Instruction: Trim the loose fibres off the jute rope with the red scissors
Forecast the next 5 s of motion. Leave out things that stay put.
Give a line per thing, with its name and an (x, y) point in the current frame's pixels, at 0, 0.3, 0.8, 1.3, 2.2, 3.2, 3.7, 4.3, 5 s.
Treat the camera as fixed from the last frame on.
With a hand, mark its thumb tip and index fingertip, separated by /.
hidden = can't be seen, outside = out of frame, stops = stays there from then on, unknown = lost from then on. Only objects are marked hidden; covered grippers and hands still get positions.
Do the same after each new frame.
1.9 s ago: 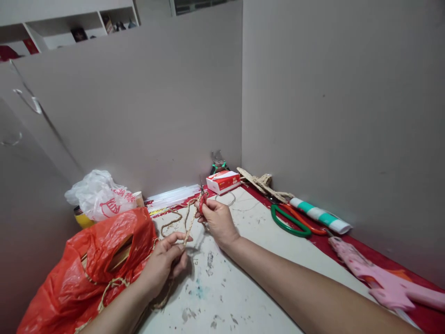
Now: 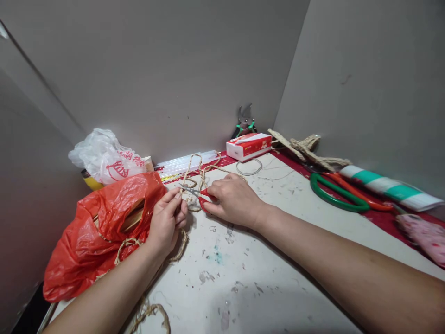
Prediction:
right hand: (203, 203)/(211, 202) (202, 205)/(212, 204) (200, 204)/(209, 202) (204, 197)/(214, 205) (204, 198)/(214, 206) (202, 202)/(212, 207) (202, 201)/(211, 207) (201, 204)/(215, 208) (202, 203)/(214, 211)

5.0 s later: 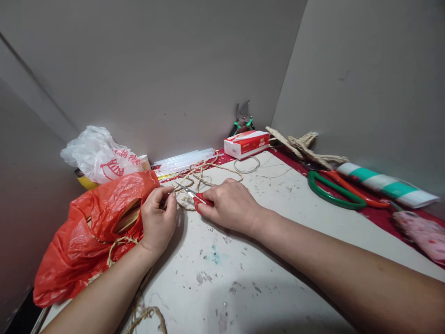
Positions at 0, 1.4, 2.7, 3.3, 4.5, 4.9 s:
small red-handled scissors: (193, 195) (213, 167) (195, 191) (194, 192) stops
jute rope: (173, 189) (197, 196) (177, 189) stops
left hand: (175, 197)/(175, 191) (197, 204)/(196, 201) (180, 193)/(177, 184) (178, 191)/(177, 182) (180, 191)/(174, 190) (181, 193)/(177, 189)
right hand: (199, 202)/(211, 210) (202, 176)/(209, 183) (200, 200)/(210, 205) stops

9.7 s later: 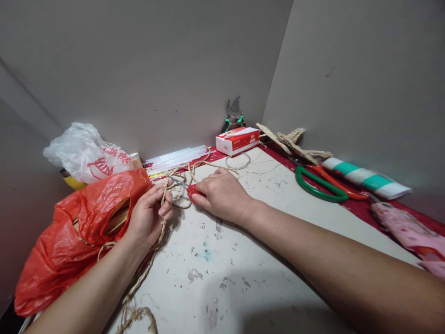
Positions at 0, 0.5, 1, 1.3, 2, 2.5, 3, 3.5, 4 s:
left hand: (167, 192)/(171, 184) (172, 191)/(166, 189) (173, 192)/(165, 191) (174, 192)/(165, 192) (175, 192)/(171, 193) (174, 192)/(171, 187) (176, 192)/(172, 189) (169, 192)/(165, 192) (171, 191)/(165, 191)
right hand: (192, 195)/(201, 200) (190, 203)/(200, 199) (190, 203)/(201, 200) (189, 204)/(200, 203) (189, 204)/(202, 204) (193, 195)/(202, 203) (194, 191)/(203, 199) (189, 202)/(196, 192) (188, 203)/(199, 203)

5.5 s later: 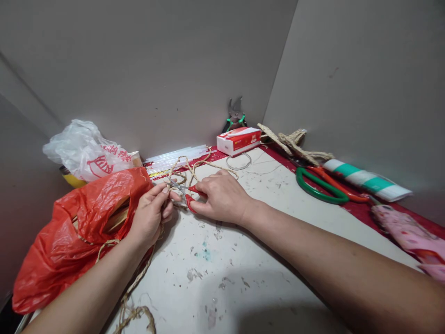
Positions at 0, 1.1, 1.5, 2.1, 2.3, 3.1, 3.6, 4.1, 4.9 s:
left hand: (174, 190)/(171, 193) (172, 191)/(168, 187) stops

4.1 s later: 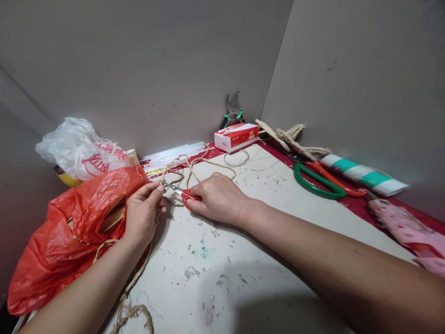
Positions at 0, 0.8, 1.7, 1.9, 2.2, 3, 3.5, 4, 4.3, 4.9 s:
small red-handled scissors: (181, 192) (184, 184) (182, 189) (184, 186) (182, 187) (187, 175) (194, 168) (203, 158) (202, 159) (181, 187)
jute rope: (161, 184) (163, 183) (165, 184) (165, 184) (165, 184) (179, 191) (184, 196) (184, 193) (180, 188) (163, 184)
left hand: (168, 187)/(163, 184) (166, 186)/(164, 183) (167, 190)/(164, 186) (167, 191)/(168, 183) (167, 190)/(165, 186) (185, 199)/(182, 190) (185, 197)/(192, 208) (185, 202)/(187, 203) (179, 195)/(181, 194) (166, 188)/(163, 185)
right hand: (189, 198)/(200, 205) (188, 192)/(198, 197) (187, 197)/(198, 199) (190, 192)/(199, 199) (187, 195)/(197, 199) (179, 185)/(189, 191) (185, 178)/(193, 183) (191, 167)/(199, 172) (190, 167)/(198, 174) (187, 197)/(195, 192)

